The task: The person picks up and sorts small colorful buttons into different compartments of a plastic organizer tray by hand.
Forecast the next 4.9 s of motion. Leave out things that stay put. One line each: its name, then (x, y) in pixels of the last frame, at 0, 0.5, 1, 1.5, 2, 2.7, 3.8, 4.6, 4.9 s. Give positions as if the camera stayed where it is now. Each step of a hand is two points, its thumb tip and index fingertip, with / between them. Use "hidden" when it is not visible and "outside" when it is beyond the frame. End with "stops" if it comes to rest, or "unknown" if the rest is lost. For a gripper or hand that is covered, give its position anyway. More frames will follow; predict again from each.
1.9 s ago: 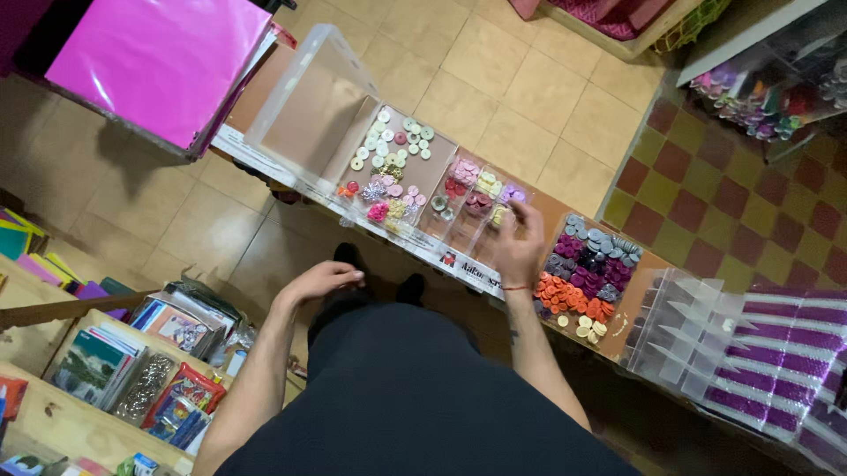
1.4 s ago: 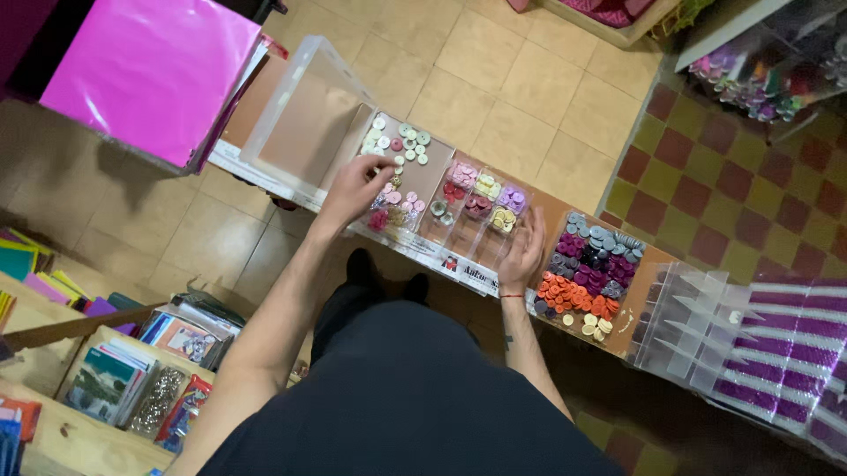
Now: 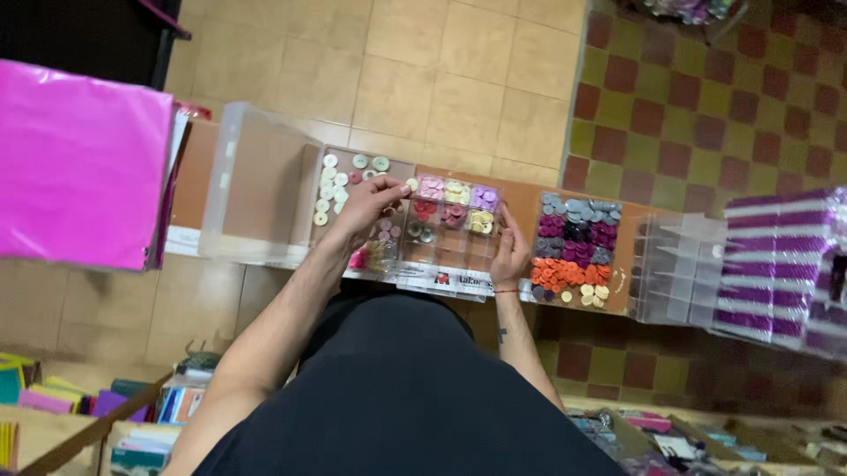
cream button: (412, 185) (451, 192) hidden hidden hidden hidden hidden hidden hidden
white round button: hidden hidden hidden hidden hidden hidden (386, 225) (475, 244) (457, 236)
left hand: (410, 187)/(408, 188) (448, 198)/(450, 198) (458, 190)/(443, 201) (434, 307)/(428, 316) (314, 338)/(311, 341) (259, 295)/(259, 297) (283, 285)/(282, 286) (329, 294)/(330, 295) (340, 309)/(337, 309)
right hand: (509, 228)/(503, 208) (511, 229)/(501, 209) (513, 229)/(500, 208) (513, 229)/(499, 210) (403, 235)/(399, 217) (345, 206)/(344, 198) (377, 239)/(385, 224) (481, 252)/(485, 243) (468, 243)/(466, 235)

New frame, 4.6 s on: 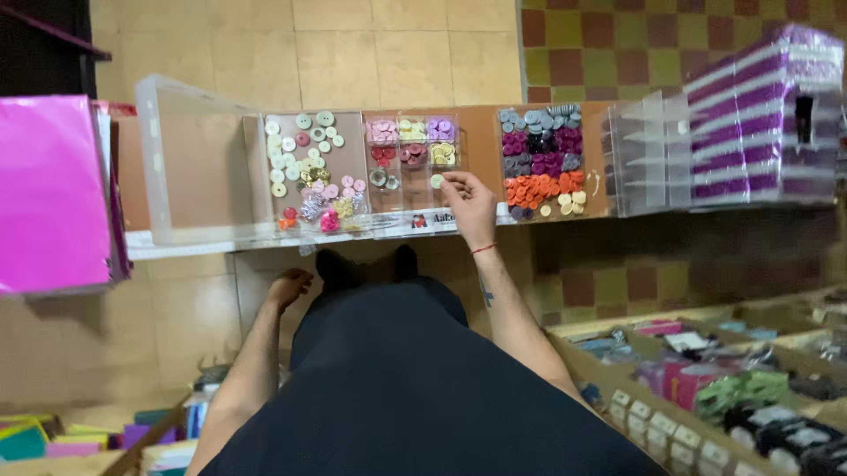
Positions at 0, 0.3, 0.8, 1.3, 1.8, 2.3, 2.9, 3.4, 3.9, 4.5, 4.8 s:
white round button: (437, 181) (418, 178) stops
white round button: hidden hidden hidden hidden hidden hidden hidden hidden hidden (340, 153) (370, 163)
left hand: (311, 274)/(314, 275) (325, 285)/(323, 287) (335, 293)/(335, 300) (384, 275)/(385, 287) (342, 187)/(344, 181) (320, 126)/(325, 118) (287, 166)/(293, 154) (288, 158)/(293, 153) (295, 162)/(299, 156) (330, 157)/(323, 152) (365, 165)/(358, 160)
right hand: (442, 184)/(444, 175) (427, 180)/(423, 172) (469, 152)/(468, 152) (481, 168)/(467, 156) (483, 167)/(464, 154) (484, 166)/(465, 155) (485, 167)/(467, 155) (488, 163)/(467, 153) (487, 164)/(467, 154) stops

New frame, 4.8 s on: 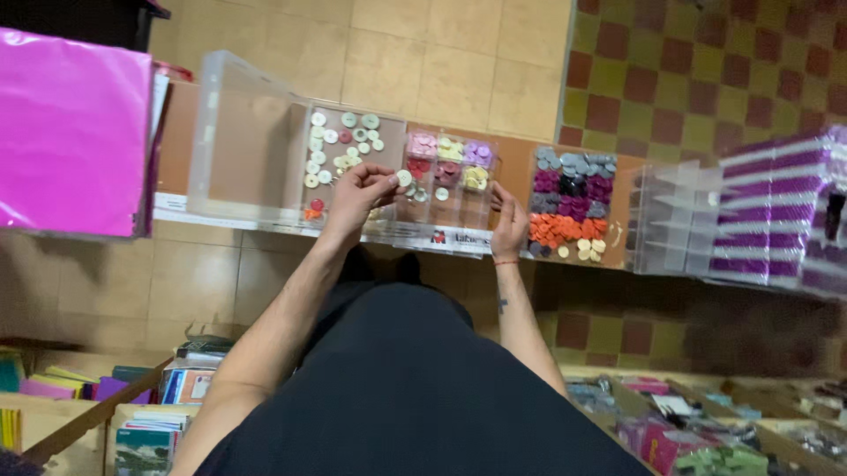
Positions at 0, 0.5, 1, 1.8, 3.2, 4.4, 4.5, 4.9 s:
white round button: (404, 177) (444, 190) stops
white round button: hidden hidden hidden hidden (331, 161) (425, 184) (436, 185) (462, 201)
left hand: (399, 179)/(393, 172) (442, 194)/(445, 187) (420, 230)/(422, 235) (300, 310)/(303, 312) (254, 267)/(261, 268) (299, 256)/(299, 258) (313, 259)/(312, 260) (339, 266)/(333, 268)
right hand: (510, 196)/(495, 184) (510, 197)/(493, 184) (511, 194)/(493, 185) (387, 202)/(385, 180) (336, 163)/(337, 173) (430, 189)/(428, 196) (442, 191)/(440, 199) (470, 205)/(470, 203)

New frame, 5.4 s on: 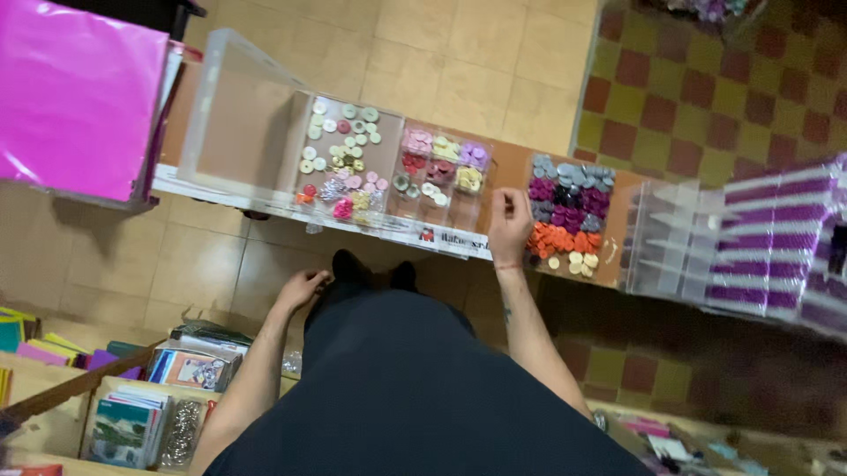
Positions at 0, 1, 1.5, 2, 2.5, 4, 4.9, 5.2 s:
white round button: hidden hidden hidden (370, 149) (396, 163) (440, 197) hidden hidden
left hand: (335, 269)/(328, 277) (330, 143)/(328, 122) (332, 135)/(336, 128) (354, 145)/(356, 138) (377, 166)/(385, 168) (303, 280)/(305, 283) (252, 262)/(257, 267) (236, 250)/(239, 256)
right hand: (500, 190)/(495, 195) (497, 201)/(486, 188) (498, 202)/(486, 190) (525, 199)/(503, 188) (413, 168)/(402, 165) (455, 196)/(449, 209) (321, 157)/(317, 137) (323, 157)/(313, 148)

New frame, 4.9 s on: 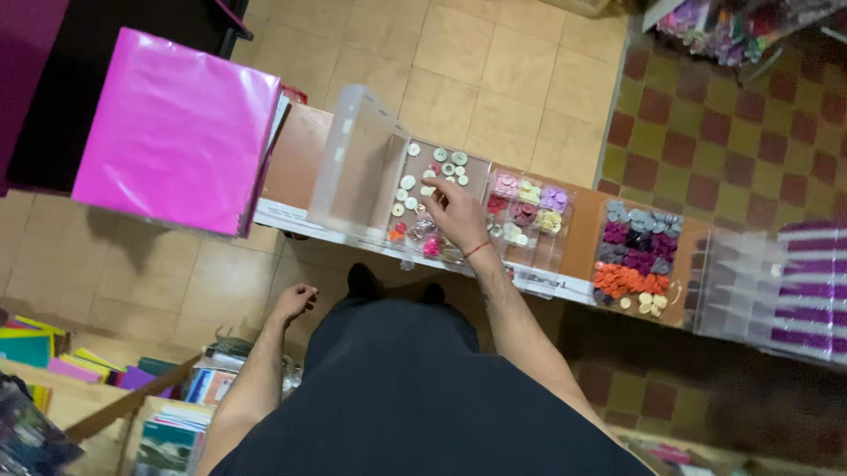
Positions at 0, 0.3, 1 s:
left hand: (317, 288)/(318, 292) (301, 275)/(300, 280) (304, 274)/(309, 277)
right hand: (423, 198)/(421, 180) (412, 195)/(404, 186) (404, 191)/(413, 190)

